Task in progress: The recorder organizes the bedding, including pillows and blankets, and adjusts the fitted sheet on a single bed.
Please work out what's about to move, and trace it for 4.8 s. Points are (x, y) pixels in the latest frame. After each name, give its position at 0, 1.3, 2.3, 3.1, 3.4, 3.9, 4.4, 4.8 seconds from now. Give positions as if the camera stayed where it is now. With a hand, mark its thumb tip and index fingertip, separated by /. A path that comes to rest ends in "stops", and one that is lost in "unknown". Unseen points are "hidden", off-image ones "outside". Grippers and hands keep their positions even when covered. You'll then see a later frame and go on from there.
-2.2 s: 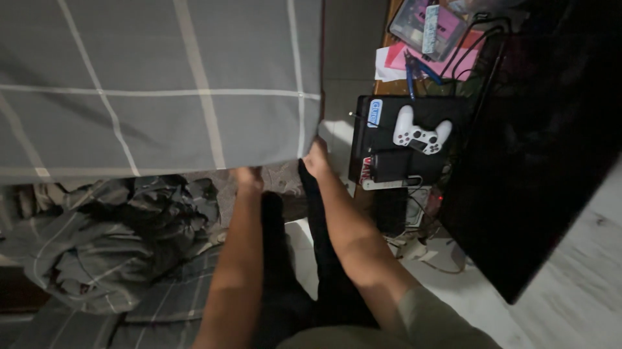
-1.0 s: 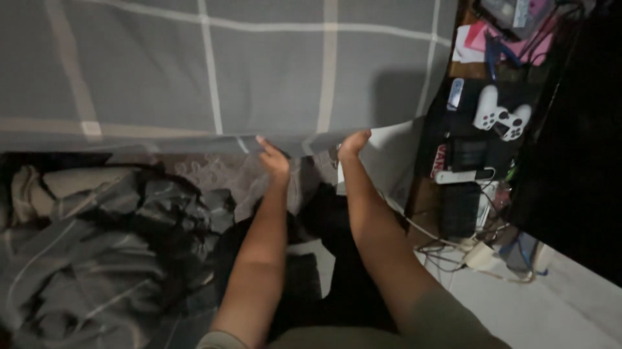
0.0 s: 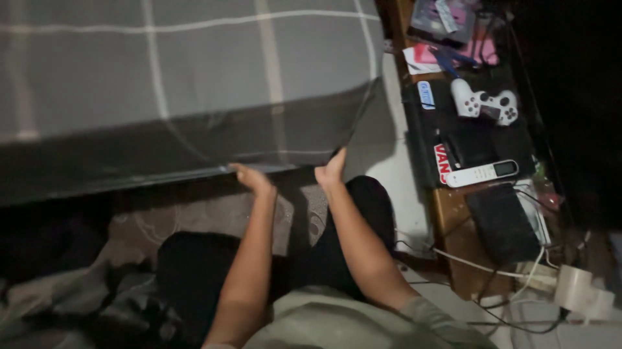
grey plaid fitted sheet on mattress: (190, 92) (130, 98) (173, 73) (179, 88) (181, 93) (156, 87) (138, 77) (151, 86)
left hand: (233, 163)/(247, 162) (145, 177)/(157, 169) (315, 161)/(309, 149) (302, 166)/(294, 160) (295, 162)/(290, 156) (273, 154)/(263, 145) (264, 145)/(248, 146) (267, 152)/(264, 146)
right hand: (343, 141)/(332, 131) (298, 148)/(283, 140) (335, 124)/(321, 119) (321, 144)/(305, 138) (318, 143)/(304, 138) (325, 138)/(311, 127) (317, 133)/(300, 118) (314, 130)/(295, 109)

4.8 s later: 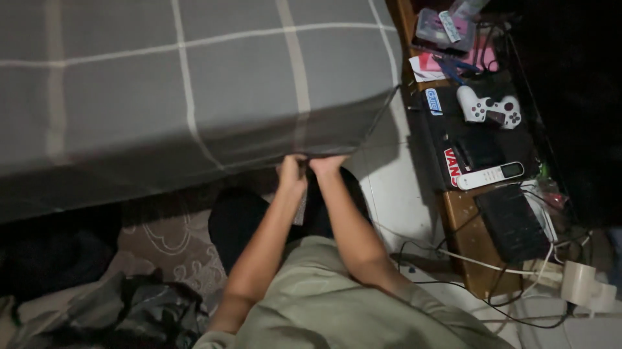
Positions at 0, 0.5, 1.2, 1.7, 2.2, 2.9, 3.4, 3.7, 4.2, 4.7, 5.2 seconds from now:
grey plaid fitted sheet on mattress: (194, 95) (181, 63) (172, 7) (185, 21) (182, 17) (185, 25) (172, 27) (166, 19) (158, 10) outside outside
left hand: (302, 156)/(299, 151) (292, 118)/(286, 102) (303, 105)/(294, 98) (305, 108)/(294, 98) (299, 105)/(291, 95) (300, 100)/(290, 91) (297, 108)/(291, 99) (298, 110)/(291, 103) (297, 107)/(290, 101) (307, 100)/(312, 120) (421, 48)/(425, 29)
right hand: (353, 134)/(332, 114) (380, 90)/(347, 61) (332, 90)/(318, 81) (330, 97)/(319, 93) (351, 88)/(341, 76) (361, 92)/(345, 72) (356, 94)/(337, 79) (353, 91)/(340, 72) (345, 86)/(336, 78) (344, 91)/(335, 81) (344, 81)/(339, 71)

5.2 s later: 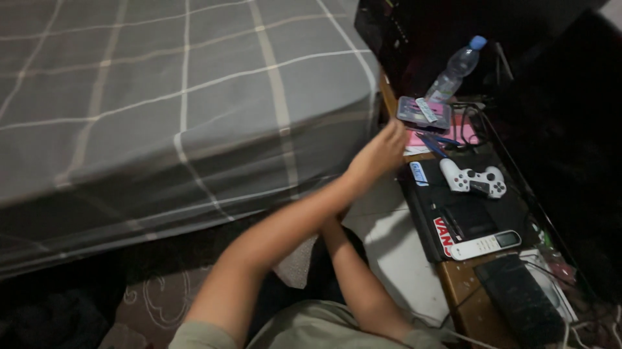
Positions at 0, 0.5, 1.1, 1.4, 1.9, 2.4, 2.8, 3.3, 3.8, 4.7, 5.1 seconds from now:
grey plaid fitted sheet on mattress: (185, 116) (205, 109) (219, 129) (220, 135) (217, 139) (221, 145) (222, 160) (201, 163) (197, 176) (189, 180) (208, 171)
left hand: (397, 153)/(399, 138) (365, 155)/(364, 136) (351, 195)/(352, 183) (355, 217)/(360, 204) (367, 217)/(363, 209) (347, 217)/(353, 205) (362, 262)/(349, 252) (263, 250)/(274, 243) (183, 250)/(199, 227) (176, 248)/(182, 234) (86, 281)/(111, 265)
right hand: (337, 173)/(334, 163) (353, 167)/(354, 157) (345, 205)/(337, 195) (343, 216)/(348, 208) (367, 193)/(364, 194) (348, 185)/(349, 187) (330, 193)/(336, 190) (302, 219)/(305, 203) (329, 204)/(318, 193) (241, 258)/(239, 247) (169, 259)/(174, 267)

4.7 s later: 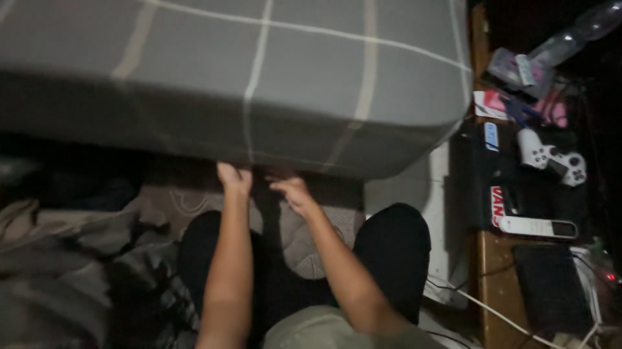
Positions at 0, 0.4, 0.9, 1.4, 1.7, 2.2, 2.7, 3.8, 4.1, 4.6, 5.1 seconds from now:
grey plaid fitted sheet on mattress: (248, 82) (272, 78) (291, 65) (289, 62) (286, 57) (299, 73) (266, 92) (279, 84) (274, 80) (270, 73) (312, 58)
left hand: (218, 147)/(226, 136) (131, 150)/(153, 143) (153, 143)/(162, 142) (66, 148)/(93, 151) (93, 142)/(117, 148) (193, 135)/(207, 125) (225, 135)/(236, 130) (318, 130)/(325, 126) (336, 152)/(329, 146) (343, 152)/(342, 148) (407, 150)/(406, 136)
right hand: (278, 178)/(277, 167) (213, 154)/(214, 164) (224, 154)/(232, 170) (208, 159)/(217, 157) (189, 158)/(197, 177) (274, 154)/(270, 146) (326, 161)/(329, 150) (399, 155)/(388, 144) (377, 150)/(371, 147) (371, 148)/(365, 146) (494, 103)/(481, 97)

